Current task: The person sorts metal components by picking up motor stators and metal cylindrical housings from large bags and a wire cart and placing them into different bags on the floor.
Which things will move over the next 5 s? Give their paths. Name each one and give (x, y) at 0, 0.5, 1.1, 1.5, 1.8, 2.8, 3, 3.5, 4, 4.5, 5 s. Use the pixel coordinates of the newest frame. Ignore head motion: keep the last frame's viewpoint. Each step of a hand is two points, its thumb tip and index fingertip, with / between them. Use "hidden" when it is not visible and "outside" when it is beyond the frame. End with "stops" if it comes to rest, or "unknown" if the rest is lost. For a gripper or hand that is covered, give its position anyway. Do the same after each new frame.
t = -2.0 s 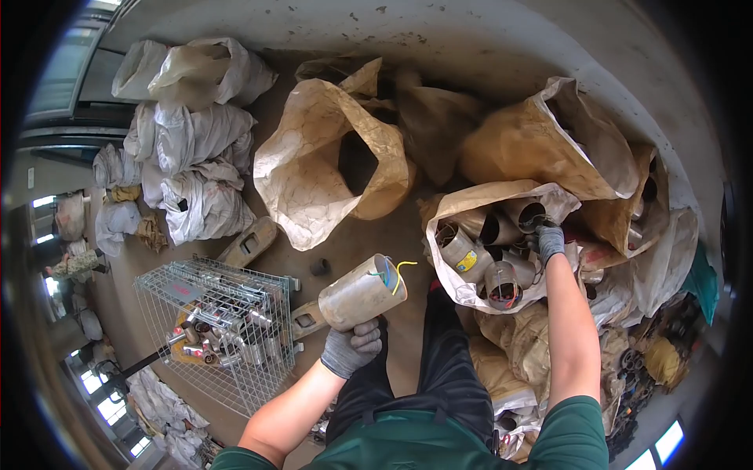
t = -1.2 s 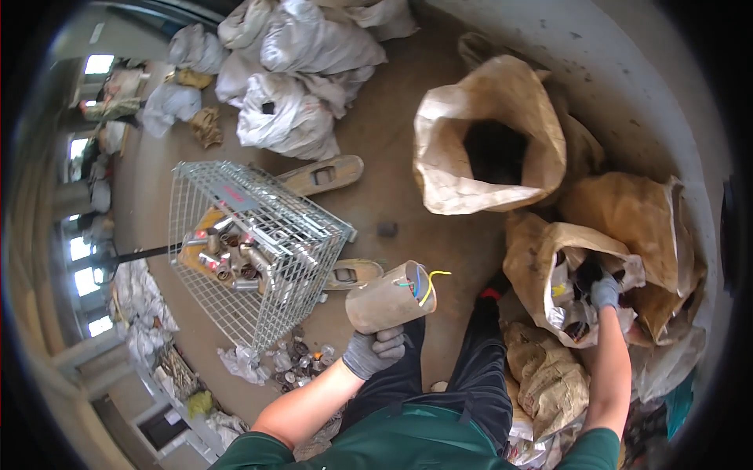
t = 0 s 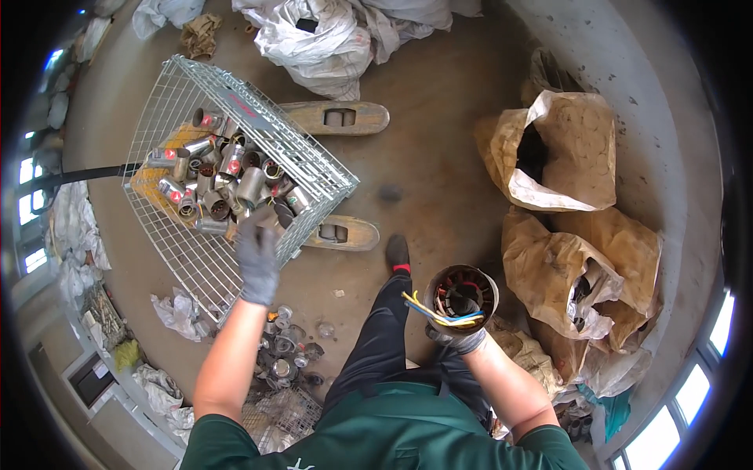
steel cylindrical stator with wires: (462, 298) (395, 280) (202, 231) hidden hidden hidden hidden hidden hidden hidden hidden
steel cylindrical stator with wires: hidden hidden hidden hidden hidden (595, 307) (584, 303) (551, 302) (503, 305) (497, 301) (446, 297)
steel cylindrical stator with wires: hidden hidden hidden hidden hidden hidden hidden hidden (552, 276) (594, 304) (487, 282)
left hand: (272, 225)/(268, 212) (346, 323)/(339, 303) (210, 217)/(207, 221) (440, 244)/(440, 236) (549, 291)/(550, 280) (594, 331)/(611, 316) (587, 318)/(600, 304) (541, 305)/(546, 278) (492, 312)/(495, 282) (480, 307)/(486, 276) (440, 303)/(442, 299)
right hand: (458, 282)/(439, 273) (416, 297)/(398, 294) (505, 330)/(501, 322) (579, 275)/(577, 268) (559, 250)/(558, 246) (592, 317)/(585, 297) (583, 307)/(573, 288) (576, 256)/(570, 251) (563, 256)/(565, 249) (597, 315)/(590, 305) (524, 291)/(510, 289)

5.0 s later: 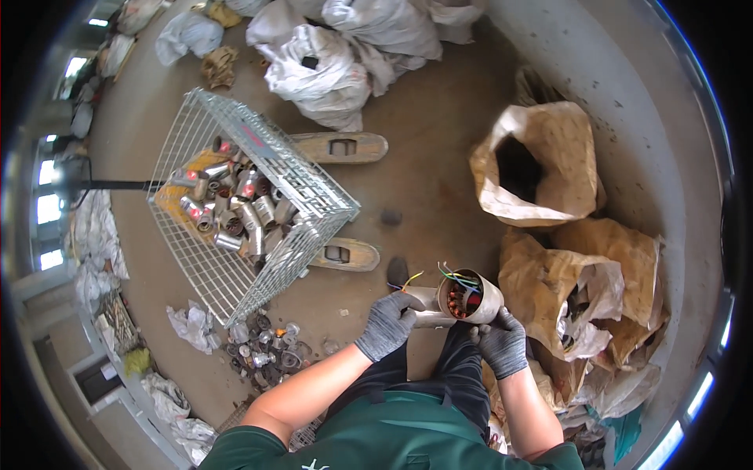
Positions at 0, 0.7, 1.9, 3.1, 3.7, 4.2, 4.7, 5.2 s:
steel cylindrical stator with wires: (469, 297) (264, 249) hidden hidden hidden hidden hidden hidden
steel stator with red and yellow wires: (562, 339) (562, 339) (562, 339) (552, 338) (581, 376) (574, 402) hidden hidden
steel stator with dark windings: hidden hidden hidden (580, 315) (601, 367) (588, 409) (564, 386) (585, 379)
steel cylindrical stator with wires: hidden hidden hidden hidden (591, 343) (528, 304) (557, 309) (531, 297)
left hand: (417, 310)/(420, 307) (246, 264)/(246, 262) (571, 295)/(572, 288) (574, 319)/(574, 321) (613, 311)/(621, 309) (539, 305)/(542, 303) (562, 322)/(564, 317) (541, 277)/(541, 286)
right hand: (506, 307)/(492, 305) (372, 301)/(370, 281) (573, 358)/(582, 349) (569, 331)/(571, 319) (587, 377)/(592, 374) (579, 413)/(592, 411) (560, 381)/(560, 380) (601, 360)/(606, 354)

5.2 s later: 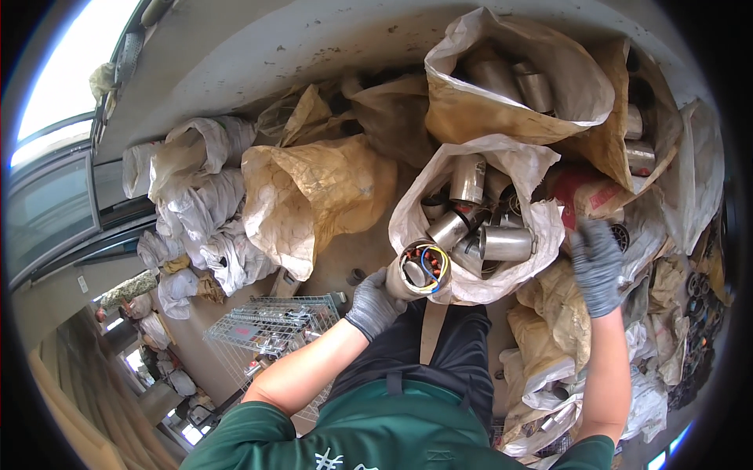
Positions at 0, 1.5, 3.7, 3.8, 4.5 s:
steel cylindrical stator with wires: (419, 270) (431, 303) (313, 360) (311, 361) hidden
shiny steel cylindrical stator: (506, 243) (504, 259) (489, 293) (496, 295) (535, 325)
left hand: (382, 268)/(402, 265) (430, 319)/(428, 310) (302, 365)/(302, 366) (301, 366)/(301, 367) (378, 304)/(379, 296)
right hand: (573, 237)/(574, 222) (523, 268)/(509, 262) (529, 301)/(518, 299) (535, 303)/(526, 303) (558, 344)/(555, 343)

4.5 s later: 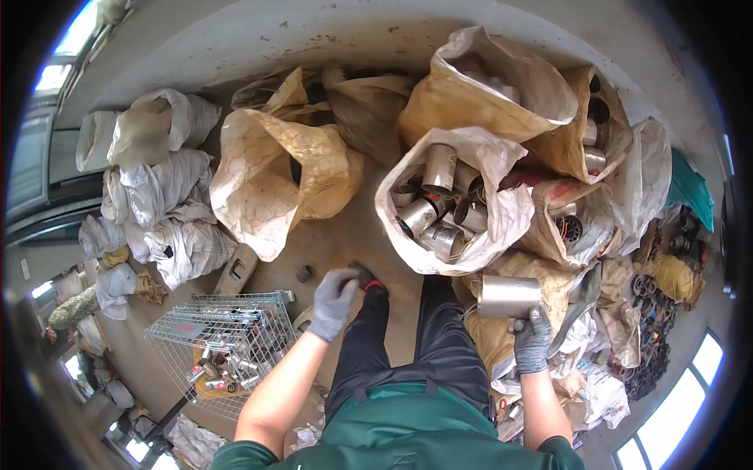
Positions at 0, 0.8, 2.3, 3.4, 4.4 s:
shiny steel cylindrical stator: (509, 296) (535, 305) (425, 253) (434, 229) (437, 226)
steel stator with printed label: (439, 168) (439, 168) (438, 166) (470, 210) (465, 238)
left hand: (354, 284)/(354, 275) (456, 226)/(447, 223) (408, 254)/(411, 259) (445, 249)/(441, 246) (447, 254)/(435, 241)
right hand: (534, 311)/(530, 312) (553, 322)/(546, 320) (447, 192)/(439, 171) (490, 224)/(484, 203) (479, 254)/(476, 231)

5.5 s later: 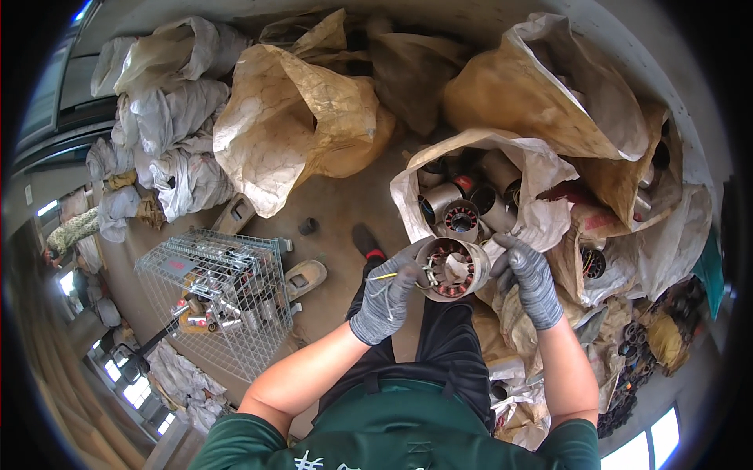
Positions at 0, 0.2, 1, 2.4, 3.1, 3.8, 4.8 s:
steel stator with printed label: (451, 269) (420, 270) (336, 303) hidden hidden hidden hidden
steel stator with copper windings: (495, 211) (493, 211) (505, 230) (334, 308) (315, 326) (612, 288) (589, 258)
left hand: (408, 265)/(428, 273) (349, 258)/(375, 284) (279, 306)/(303, 318) (278, 352)/(258, 322) (279, 355)/(263, 339) (368, 325)/(368, 296) (433, 176)/(428, 172)
right hand: (513, 252)/(496, 239) (493, 219)/(495, 199) (528, 252)/(520, 248) (318, 314)/(314, 312) (312, 319)/(301, 324) (617, 310)/(615, 309) (594, 266)/(593, 260)

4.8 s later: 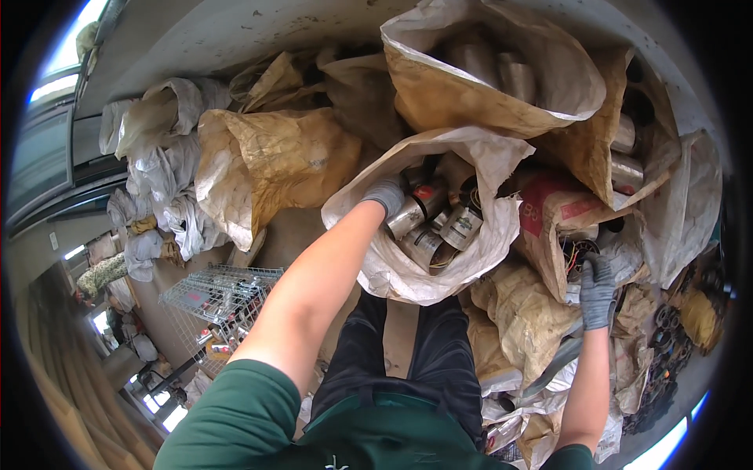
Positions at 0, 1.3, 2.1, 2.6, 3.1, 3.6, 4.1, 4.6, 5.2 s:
steel stator with torn sticker: hidden (441, 272) (478, 301) (491, 292) (494, 310) (382, 301) (272, 318) (225, 354) (239, 344)
steel cylindrical stator with wires: hidden hidden (430, 196) (413, 200) (389, 269) (311, 308) (245, 325) (211, 347) hidden
left hand: (402, 191)/(399, 189) (413, 272)/(417, 266) (445, 170)/(441, 157) (398, 204)/(394, 204) (349, 256)/(368, 248) (280, 287)/(304, 281) (243, 327)/(254, 322) (228, 362)/(227, 355) (234, 335)/(235, 335)
right hand: (587, 264)/(587, 257) (454, 300)/(461, 279) (483, 334)/(493, 313) (498, 325)/(497, 313) (515, 343)/(508, 332) (425, 321)/(401, 311) (284, 304)/(277, 308) (227, 346)/(235, 341) (356, 328)/(363, 318)

